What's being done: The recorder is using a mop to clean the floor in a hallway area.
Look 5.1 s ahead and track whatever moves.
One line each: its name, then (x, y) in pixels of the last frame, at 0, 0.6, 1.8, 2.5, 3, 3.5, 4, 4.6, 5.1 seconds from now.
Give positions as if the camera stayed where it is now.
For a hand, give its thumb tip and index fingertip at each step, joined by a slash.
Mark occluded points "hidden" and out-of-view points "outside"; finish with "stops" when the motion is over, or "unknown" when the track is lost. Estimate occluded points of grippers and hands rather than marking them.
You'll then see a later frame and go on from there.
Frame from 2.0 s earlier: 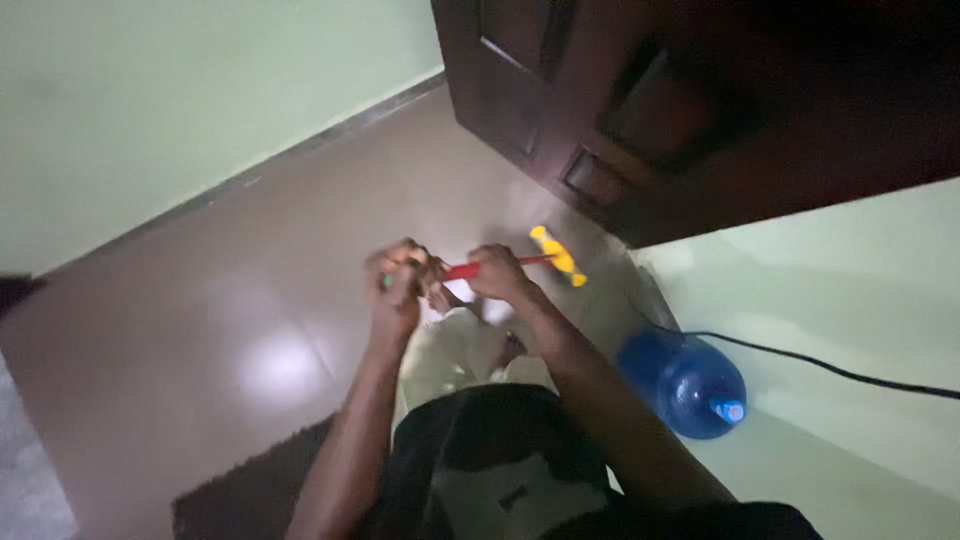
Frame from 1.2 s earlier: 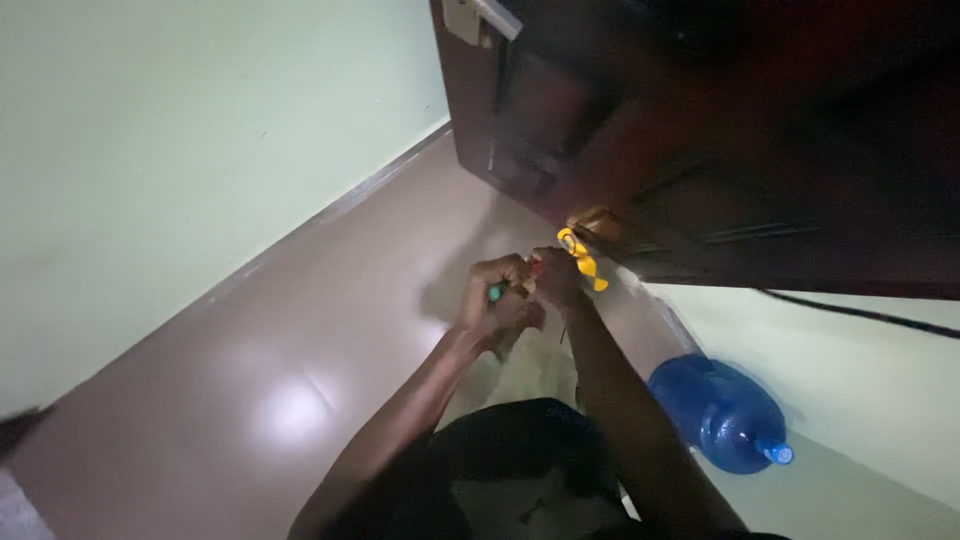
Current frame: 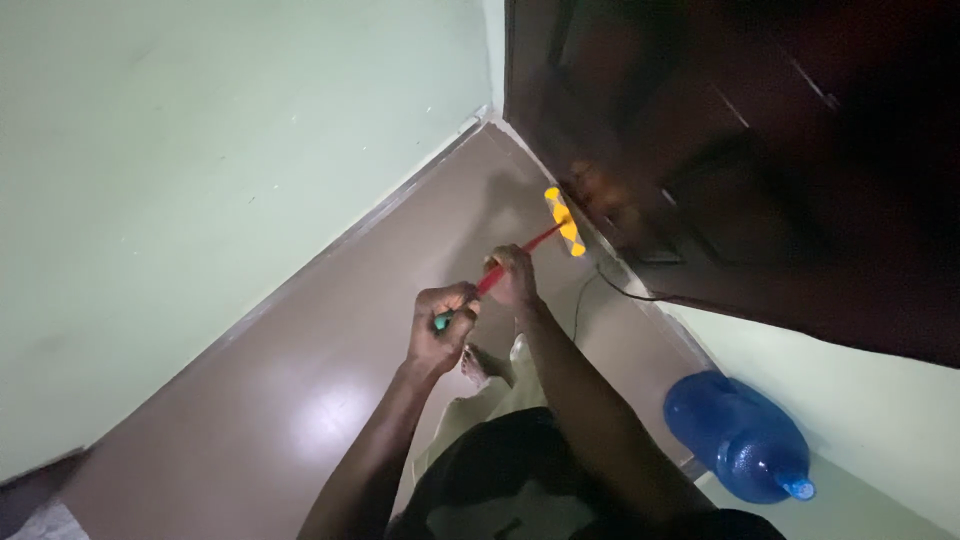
mop with red handle and yellow head: (507, 264) (445, 258) (411, 259) (449, 298) (401, 324) (454, 305) (351, 360) (414, 363) (374, 430)
dark brown paneled wooden door: (727, 158) (691, 148) stops
left hand: (475, 308)/(460, 321) (389, 308)/(380, 338) (317, 289)/(346, 314) (375, 334)/(376, 373) (338, 363)/(329, 399) (413, 343)/(411, 357) (277, 424)/(273, 457) (346, 418)/(346, 428) (330, 450)/(321, 486)
right hand: (486, 259)/(496, 264) (428, 277)/(428, 268) (396, 290)/(392, 281) (430, 313)/(429, 307) (399, 319)/(396, 317) (438, 311)/(452, 302) (373, 360)/(386, 352) (418, 353)/(411, 341) (357, 381)/(358, 364)

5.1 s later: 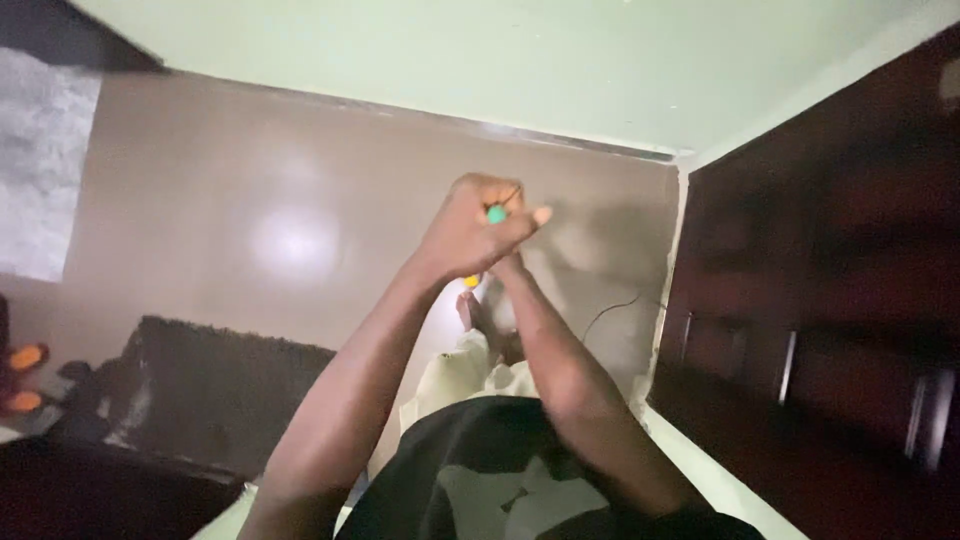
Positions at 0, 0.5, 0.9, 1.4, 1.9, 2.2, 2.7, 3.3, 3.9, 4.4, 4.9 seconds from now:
mop with red handle and yellow head: (485, 255) (527, 267) (422, 274) (440, 284) (340, 294) (321, 277) (398, 217) (427, 127) (434, 113) (388, 86) (382, 61)
left hand: (541, 218)/(499, 235) (548, 209)/(518, 232) (431, 231)/(425, 233) (416, 232)/(380, 256) (318, 257)/(277, 269) (304, 226)/(268, 249) (387, 161)/(364, 191) outside/(392, 14) outside/(386, 17) outside outside
right hand: (468, 218)/(476, 209) (502, 248)/(516, 229) (414, 235)/(418, 226) (453, 282)/(462, 273) (344, 273)/(358, 251) (327, 258)/(339, 222) (375, 197)/(392, 183) (430, 152)/(440, 152) (437, 146)/(447, 142) (396, 126)/(399, 108) (401, 57)/(401, 58)

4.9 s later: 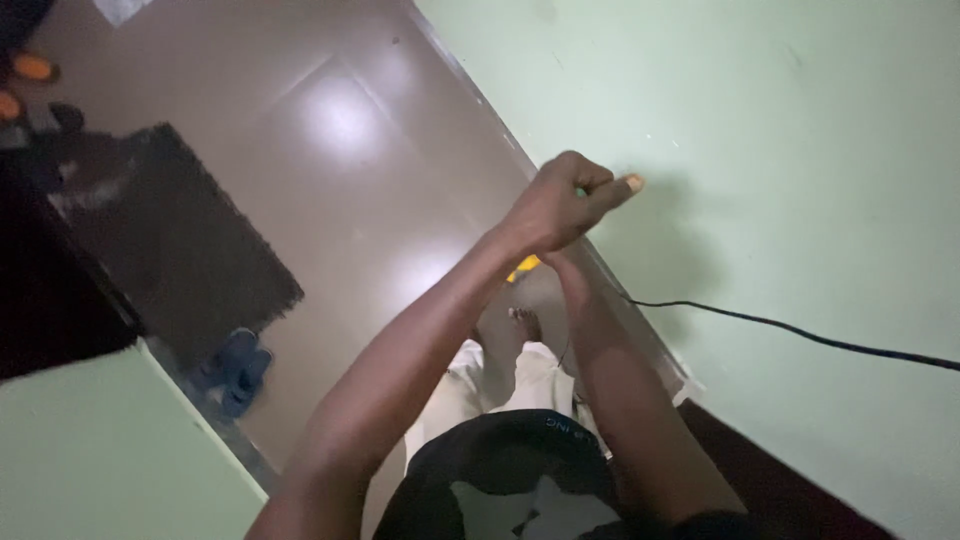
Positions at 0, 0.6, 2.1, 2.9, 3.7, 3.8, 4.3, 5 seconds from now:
mop with red handle and yellow head: (546, 240) (616, 233) (571, 267) (450, 355) (450, 357) (444, 348) (390, 416) (345, 454)
left hand: (640, 183)/(573, 214) (765, 140)/(699, 183) (631, 214)/(591, 258) (429, 301)/(430, 346) (417, 310)/(411, 352) (413, 311)/(414, 348) (339, 378)/(329, 426) (268, 427)/(261, 470)
right hand: (563, 210)/(563, 210) (568, 236)/(580, 222) (516, 243)/(510, 209) (434, 344)/(423, 324) (437, 342)/(415, 326) (427, 340)/(405, 319) (387, 400)/(376, 373) (346, 429)/(324, 420)

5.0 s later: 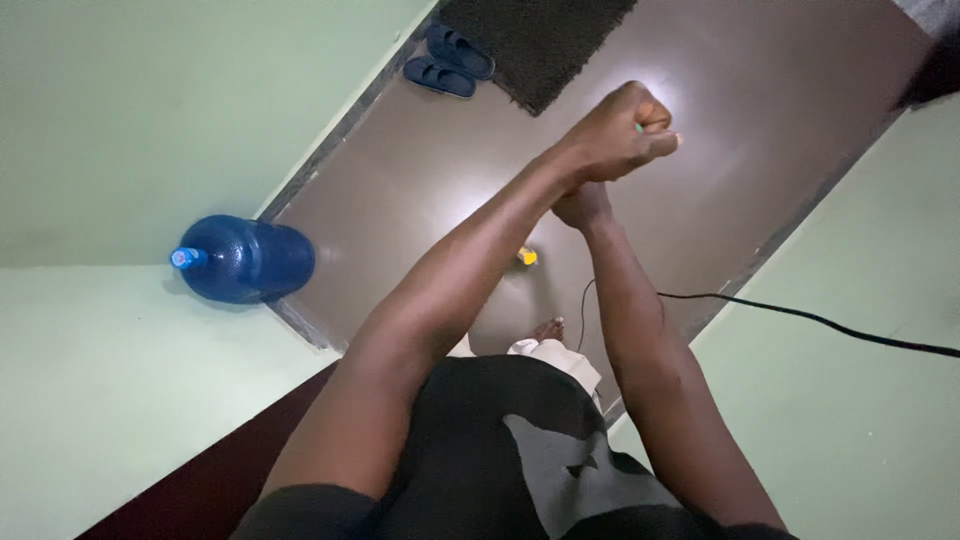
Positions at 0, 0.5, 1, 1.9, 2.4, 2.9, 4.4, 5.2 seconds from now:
mop with red handle and yellow head: (567, 207) (525, 188) (461, 163) (543, 120) (471, 129) (534, 110) (556, 111) (483, 96)
left hand: (671, 140)/(630, 142) (603, 137)/(558, 124) (546, 93)/(509, 108) (523, 104)/(533, 137) (455, 148)/(465, 151) (535, 115)/(540, 123) (563, 118)/(561, 131) (493, 109)/(467, 119)
right hand: (545, 198)/(553, 175) (523, 170)/(524, 154) (463, 173)/(472, 164) (523, 104)/(530, 117) (482, 35)/(484, 57) (512, 24)/(528, 54) (598, 52)/(600, 71) (545, 59)/(544, 72)

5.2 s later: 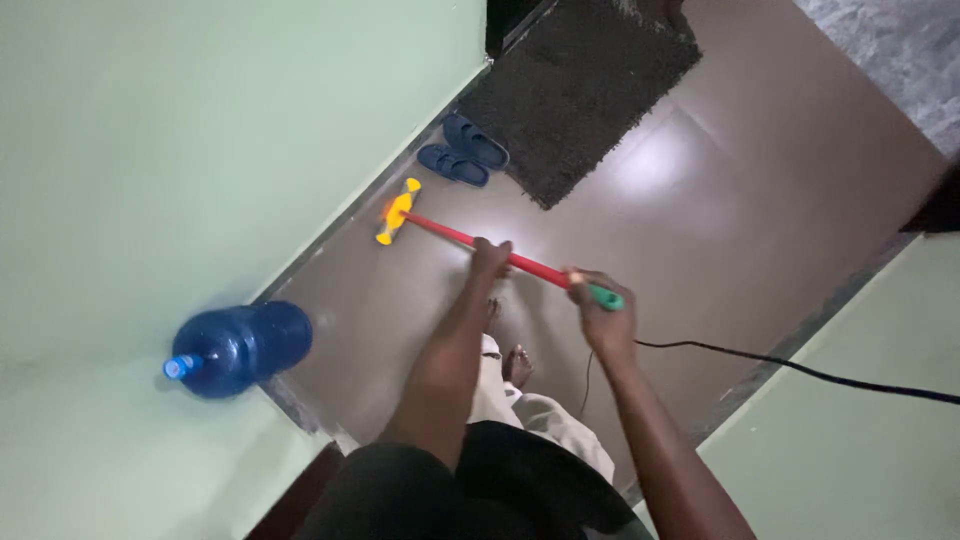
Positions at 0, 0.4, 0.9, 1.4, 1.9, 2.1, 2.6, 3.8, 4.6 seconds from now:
mop with red handle and yellow head: (499, 253) (598, 262) (609, 273) (666, 308) (715, 315) (687, 304) (736, 301) (741, 268) (792, 264)
left hand: (508, 244)/(480, 245) (606, 255)/(563, 250) (620, 264)/(583, 262) (664, 298)/(619, 287) (681, 288)/(681, 297) (667, 283)/(667, 299) (698, 275)/(699, 293) (707, 257)/(706, 272) (755, 260)/(740, 282)
right hand: (569, 275)/(565, 274) (695, 283)/(691, 287) (724, 300)/(706, 302) (797, 349)/(777, 361) (841, 323)/(819, 330) (790, 290)/(772, 303) (881, 273)/(853, 291) (907, 255)/(886, 272) outside

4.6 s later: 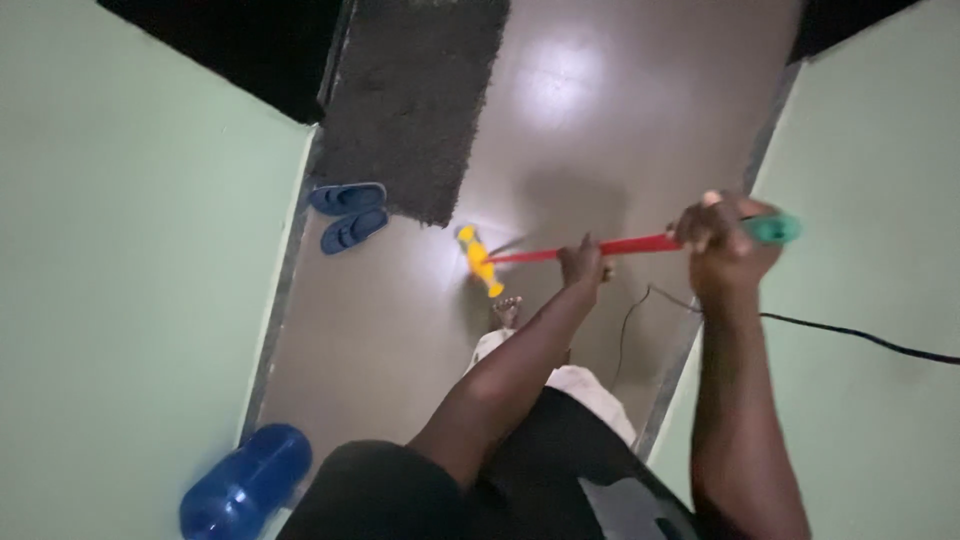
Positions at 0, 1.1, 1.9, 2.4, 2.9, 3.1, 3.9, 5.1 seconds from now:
mop with red handle and yellow head: (603, 249) (701, 276) (702, 238) (728, 298) (767, 244) (824, 246) (780, 324) (816, 301)
left hand: (597, 232)/(598, 254) (663, 257)/(677, 274) (690, 222)/(692, 235) (706, 287)/(704, 304) (732, 236)/(712, 238) (823, 270)/(834, 227) (932, 334)/(915, 319) outside
right hand: (715, 190)/(712, 231) (860, 257)/(829, 263) (815, 238)/(799, 258) (877, 253)/(849, 281) (946, 244)/(911, 279) outside/(938, 239) (732, 293)/(729, 296) (740, 288)/(740, 287)

